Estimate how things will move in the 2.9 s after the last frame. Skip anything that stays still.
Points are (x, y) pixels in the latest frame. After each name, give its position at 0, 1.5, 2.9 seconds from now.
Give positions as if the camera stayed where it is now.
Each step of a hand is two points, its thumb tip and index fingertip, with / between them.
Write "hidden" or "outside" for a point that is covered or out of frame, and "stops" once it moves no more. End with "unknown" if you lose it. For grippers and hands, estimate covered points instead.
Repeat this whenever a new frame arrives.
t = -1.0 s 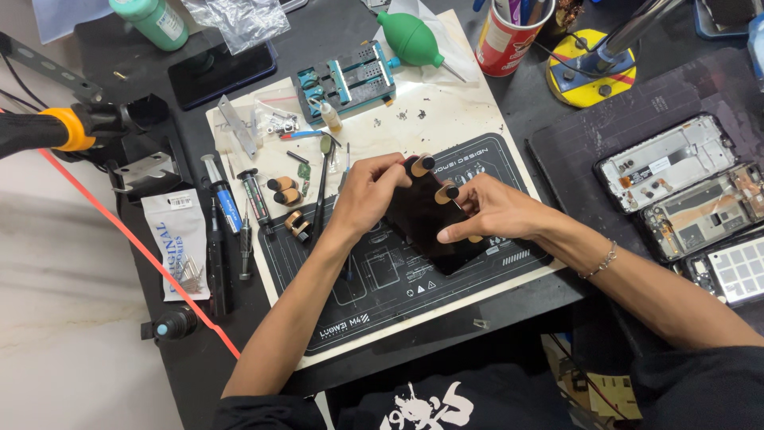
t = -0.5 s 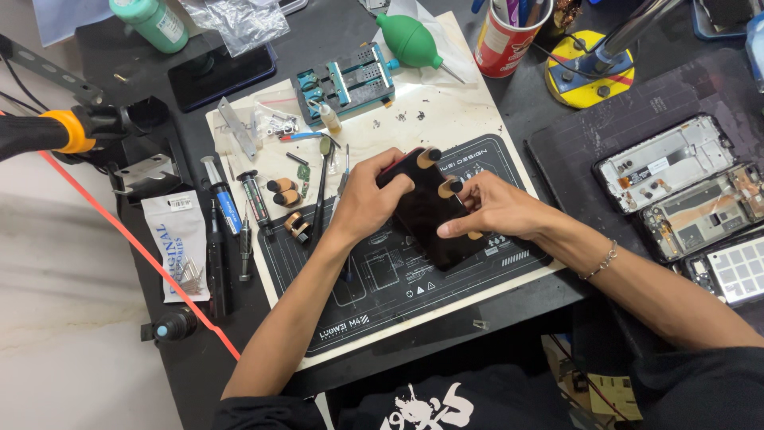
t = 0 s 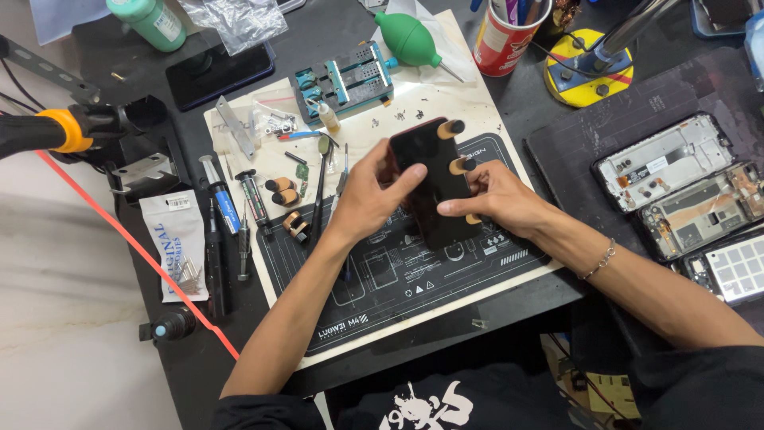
black smartphone with clamps attached: (434, 183) (457, 149) (459, 147)
left hand: (421, 169)/(417, 153) (418, 203)/(423, 181) (421, 187)/(428, 190)
right hand: (446, 210)/(448, 203) (456, 177)/(457, 168) (457, 180)/(455, 171)

